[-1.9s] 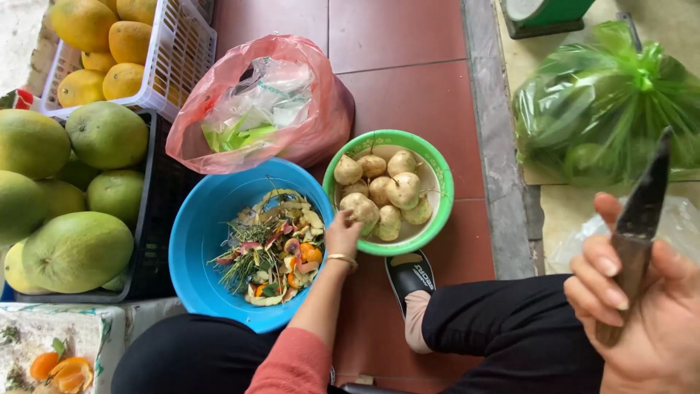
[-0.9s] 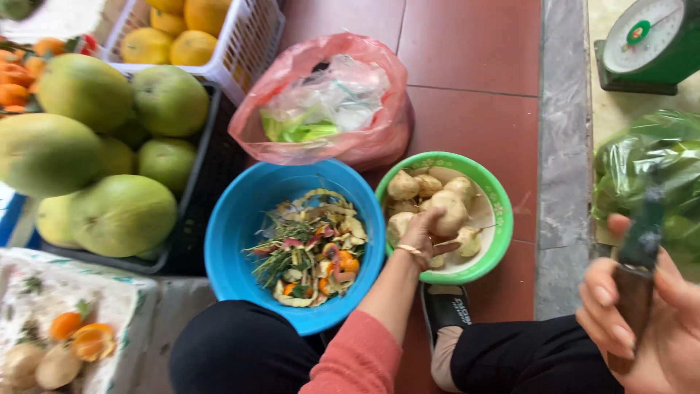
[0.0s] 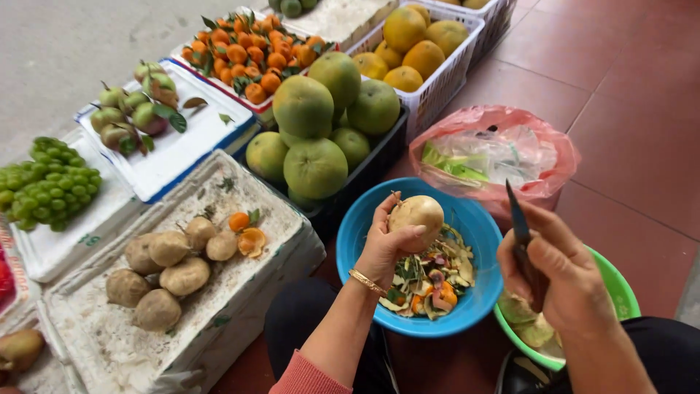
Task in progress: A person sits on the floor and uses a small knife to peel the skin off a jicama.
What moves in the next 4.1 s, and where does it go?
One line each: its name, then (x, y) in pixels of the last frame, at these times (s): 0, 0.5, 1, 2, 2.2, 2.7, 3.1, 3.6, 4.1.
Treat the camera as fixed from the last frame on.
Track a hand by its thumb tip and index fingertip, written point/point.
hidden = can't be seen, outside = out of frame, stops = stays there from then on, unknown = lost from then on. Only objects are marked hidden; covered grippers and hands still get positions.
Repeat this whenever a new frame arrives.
small dark-bladed knife: (523, 243) (495, 250) (477, 255) (456, 279) (447, 274) (422, 238) (419, 228) (429, 232) (430, 237)
round jicama: (417, 221) (436, 210) (444, 234) (418, 251) (411, 246) (401, 227) (400, 219) (399, 230) (401, 241)
left hand: (417, 231)/(400, 194) (446, 235)/(421, 193) (449, 264)/(425, 201) (407, 260)/(431, 228) (403, 255)/(424, 225) (399, 247)/(405, 204) (410, 247)/(401, 199) (401, 242)/(406, 208) (393, 237)/(412, 223)
right hand: (536, 246)/(517, 203) (487, 248)/(474, 213) (485, 266)/(472, 233) (454, 291)/(445, 247) (445, 286)/(437, 254) (424, 252)/(421, 219) (420, 235)/(417, 213) (431, 241)/(427, 227) (432, 245)/(422, 216)

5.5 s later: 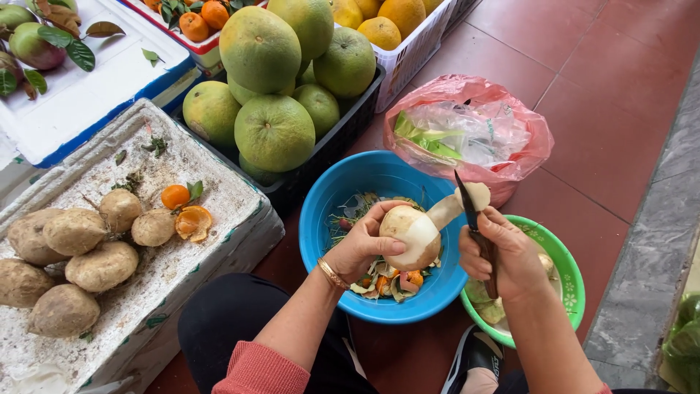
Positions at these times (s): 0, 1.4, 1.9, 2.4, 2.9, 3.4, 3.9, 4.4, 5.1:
small dark-bladed knife: (476, 230) (424, 222) (468, 227) (475, 259) (417, 223) (421, 210) (463, 246) (447, 234) (416, 210)
round jicama: (409, 238) (397, 214) (402, 228) (396, 211) (395, 204) (392, 199) (398, 222) (397, 200) (396, 198)
left hand: (406, 250)/(406, 204) (411, 227)/(378, 193) (392, 249)/(392, 192) (386, 219)/(384, 186) (396, 216)/(377, 193) (407, 211)/(369, 184) (377, 226)/(400, 191) (386, 210)/(390, 189) (389, 206)/(371, 200)
right hand: (486, 215)/(478, 208) (421, 233)/(421, 207) (473, 211)/(464, 195) (473, 220)/(474, 193) (410, 241)/(418, 198) (426, 219)/(422, 199) (463, 218)/(457, 214) (460, 242)/(460, 197) (410, 219)/(424, 184)

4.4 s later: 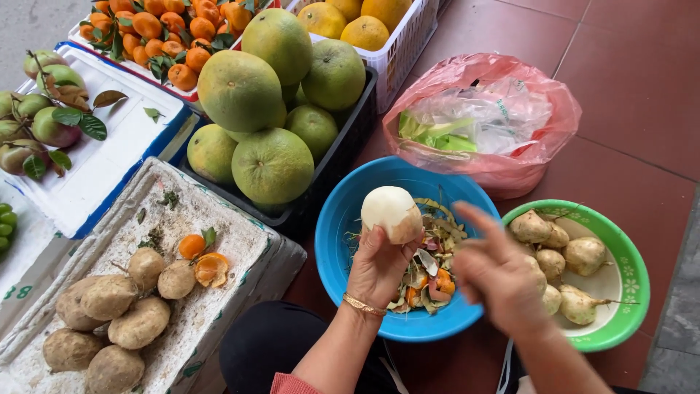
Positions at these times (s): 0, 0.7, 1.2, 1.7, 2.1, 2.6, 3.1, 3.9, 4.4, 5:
small dark-bladed knife: (455, 239) (409, 227) (432, 225) (423, 234) (422, 230) (454, 244) (428, 242) (461, 243) (431, 258) (429, 248)
round jicama: (392, 216) (391, 213) (388, 210) (390, 216) (389, 217) (397, 223) (393, 221) (395, 229) stops
left hand: (379, 231)/(386, 203) (384, 223)/(368, 218) (375, 216)/(362, 208) (379, 225)/(365, 208) (384, 233)/(362, 208) (378, 235)/(373, 205) (382, 240)/(374, 204) (370, 236)/(380, 208) (364, 223)/(392, 207) (365, 233)/(391, 213)
right hand: (460, 255)/(455, 204) (403, 237)/(412, 198) (435, 229)/(425, 202) (422, 253)/(422, 203) (419, 242)/(417, 206) (458, 225)/(442, 209) (431, 262)/(422, 213) (466, 222)/(450, 209) (436, 274)/(422, 226) (434, 263)/(419, 229)

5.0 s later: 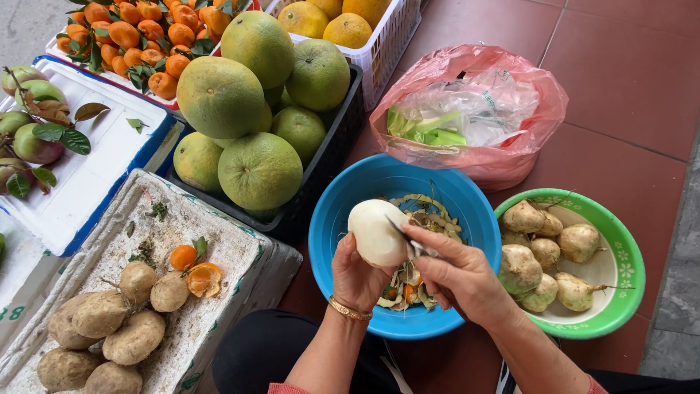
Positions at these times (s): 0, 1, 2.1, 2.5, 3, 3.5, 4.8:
small dark-bladed knife: (417, 247) (426, 253) (463, 254) (487, 252) (415, 248) (409, 240) (408, 221)
round jicama: (378, 232) (383, 223) (377, 237) (390, 221) (392, 216) (391, 222) (382, 221)
left hand: (352, 236)/(379, 214) (360, 234)/(378, 209) (349, 237)/(376, 213) (359, 225)/(383, 202) (380, 229)/(378, 198) (390, 241)/(374, 219) (393, 234)/(363, 223)
right hand: (423, 263)/(406, 229) (423, 258)/(414, 218) (459, 230)/(441, 205) (483, 222)/(472, 197) (413, 268)/(417, 213) (407, 259)/(412, 212) (416, 228)/(407, 208)

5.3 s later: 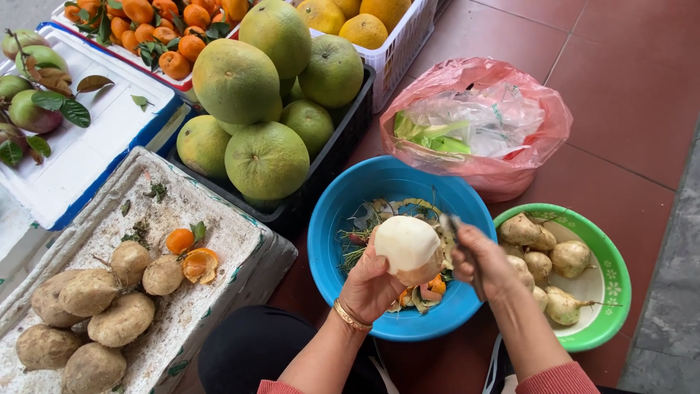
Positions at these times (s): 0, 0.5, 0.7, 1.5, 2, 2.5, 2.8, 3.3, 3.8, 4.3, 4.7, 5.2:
small dark-bladed knife: (464, 247) (444, 261) (443, 257) (450, 266) (454, 271) (499, 262) (488, 303) (414, 260) (421, 247) (420, 226) (477, 234) (491, 285)
round jicama: (408, 248) (409, 243) (410, 243) (411, 251) (415, 250) (410, 246) (396, 230) (395, 225) (398, 225) (396, 223) (398, 241) (398, 243)
left hand: (386, 260)/(390, 225) (400, 262)/(391, 222) (403, 265)/(391, 222) (398, 277)/(396, 221) (407, 282)/(402, 223) (396, 266)/(392, 220) (382, 237)/(391, 211) (375, 229)/(378, 213) (392, 241)/(392, 212) (401, 240)/(380, 208) (379, 255)/(387, 217) (379, 253)/(391, 217)
right hand: (463, 227)/(456, 225) (446, 281)/(440, 230) (444, 279)/(436, 233) (484, 261)/(484, 205) (460, 292)/(444, 252) (500, 237)/(484, 223) (471, 266)/(459, 226) (414, 280)/(421, 223) (418, 268)/(425, 217) (426, 236)/(422, 217) (481, 214)/(472, 205) (470, 246)/(460, 208)

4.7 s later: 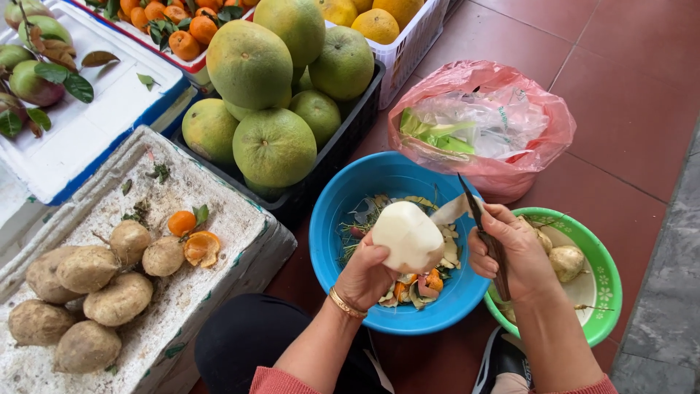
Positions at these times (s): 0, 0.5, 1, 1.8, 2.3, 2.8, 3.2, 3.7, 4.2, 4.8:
small dark-bladed knife: (485, 233) (497, 284) (443, 256) (492, 283) (443, 254) (448, 247) (453, 257) (425, 261) (423, 248) (458, 270)
round jicama: (407, 236) (408, 238) (412, 247) (409, 234) (407, 233) (397, 233) (386, 249) (392, 239) (393, 239) (394, 264)
left hand: (388, 248)/(396, 212) (389, 246)/(401, 213) (397, 259)/(413, 220) (393, 247)/(403, 213) (403, 254)/(394, 212) (387, 256)/(377, 212) (361, 260)/(392, 223) (377, 258)/(381, 217) (386, 268)/(379, 214) (368, 285)/(388, 232)
right hand: (489, 214)/(482, 205) (478, 245)/(469, 207) (447, 280)/(434, 243) (485, 257)/(467, 230) (443, 274)/(442, 225) (451, 255)/(444, 226) (450, 235)/(440, 226) (428, 281)/(421, 233) (422, 269)/(416, 240) (464, 285)/(449, 233)

